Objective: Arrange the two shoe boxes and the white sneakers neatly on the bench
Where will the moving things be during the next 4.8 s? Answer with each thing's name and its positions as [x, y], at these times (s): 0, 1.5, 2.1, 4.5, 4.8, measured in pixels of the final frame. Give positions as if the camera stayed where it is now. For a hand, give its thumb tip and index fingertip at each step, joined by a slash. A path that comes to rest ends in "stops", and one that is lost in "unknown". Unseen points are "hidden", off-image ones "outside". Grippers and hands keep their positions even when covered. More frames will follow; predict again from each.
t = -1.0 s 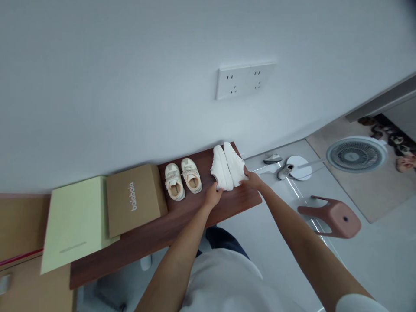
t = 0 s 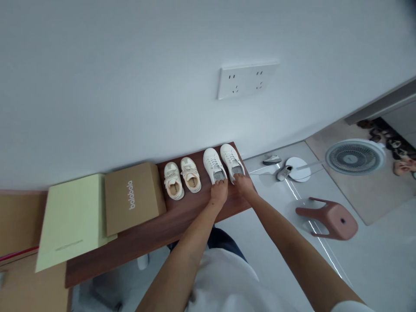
pale yellow shoe box: [73, 219] [65, 226] [44, 245] [72, 223] [72, 223]
large white lace-up sneaker: [214, 167] [202, 180] [202, 180] [213, 170] [221, 166]
large white lace-up sneaker: [232, 163] [216, 178] [216, 178] [231, 164] [238, 158]
left hand: [223, 186]/[226, 185] [30, 257]/[59, 245] [56, 291]/[46, 269] [225, 191]/[220, 183] [220, 176]/[221, 177]
right hand: [235, 181]/[235, 181] [77, 250]/[102, 224] [65, 256]/[66, 261] [232, 179]/[234, 177] [248, 169]/[246, 171]

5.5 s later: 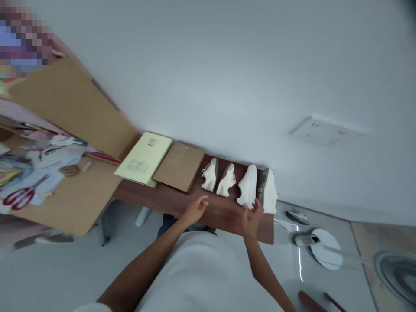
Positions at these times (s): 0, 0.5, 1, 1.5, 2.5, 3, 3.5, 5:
pale yellow shoe box: [144, 159] [144, 159] [144, 159] [143, 159] [146, 159] [146, 160] [138, 158] [130, 155]
left hand: [207, 204]/[208, 199] [129, 187]/[131, 180] [109, 171]/[113, 166] [127, 163]/[128, 159] [131, 163]/[135, 162] [133, 164]/[141, 166] [118, 159]/[129, 163] unknown
right hand: [246, 208]/[256, 200] [179, 193]/[175, 181] [185, 191]/[182, 178] [137, 175]/[155, 166] [147, 169]/[167, 167] [147, 169]/[164, 167] [140, 168]/[154, 167] [125, 174]/[154, 166]

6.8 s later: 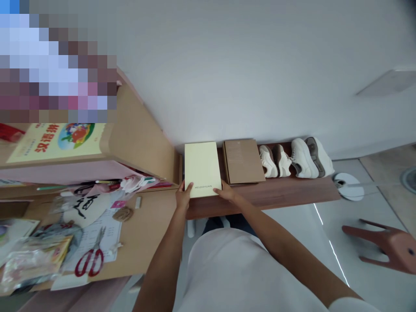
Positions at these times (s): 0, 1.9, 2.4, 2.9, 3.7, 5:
left hand: [192, 182]/[188, 179] [246, 173]/[237, 166] [244, 175]/[235, 168] [232, 172]/[228, 173] [235, 173]/[227, 170] [248, 168]/[238, 162]

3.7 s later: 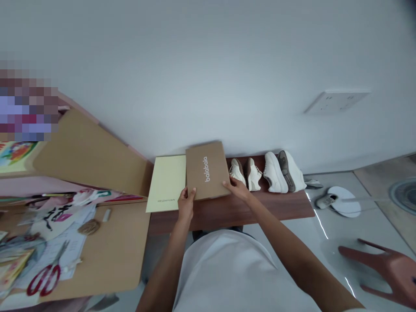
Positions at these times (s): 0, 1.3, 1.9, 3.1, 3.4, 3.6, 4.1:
left hand: [194, 189]/[190, 185] [210, 183]/[202, 176] [242, 190]/[237, 186] [259, 190]/[257, 179] unknown

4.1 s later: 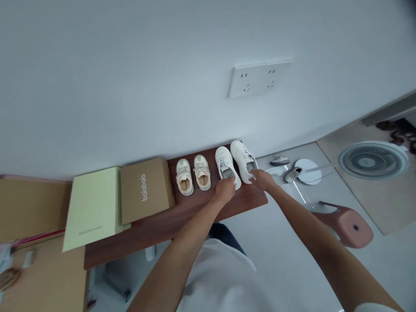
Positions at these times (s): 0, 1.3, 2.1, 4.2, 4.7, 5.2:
left hand: [234, 186]/[234, 184] [174, 219]/[180, 222] unknown
right hand: [251, 180]/[249, 175] [210, 207]/[207, 201] [92, 234]/[116, 214] [148, 210]/[162, 196] unknown

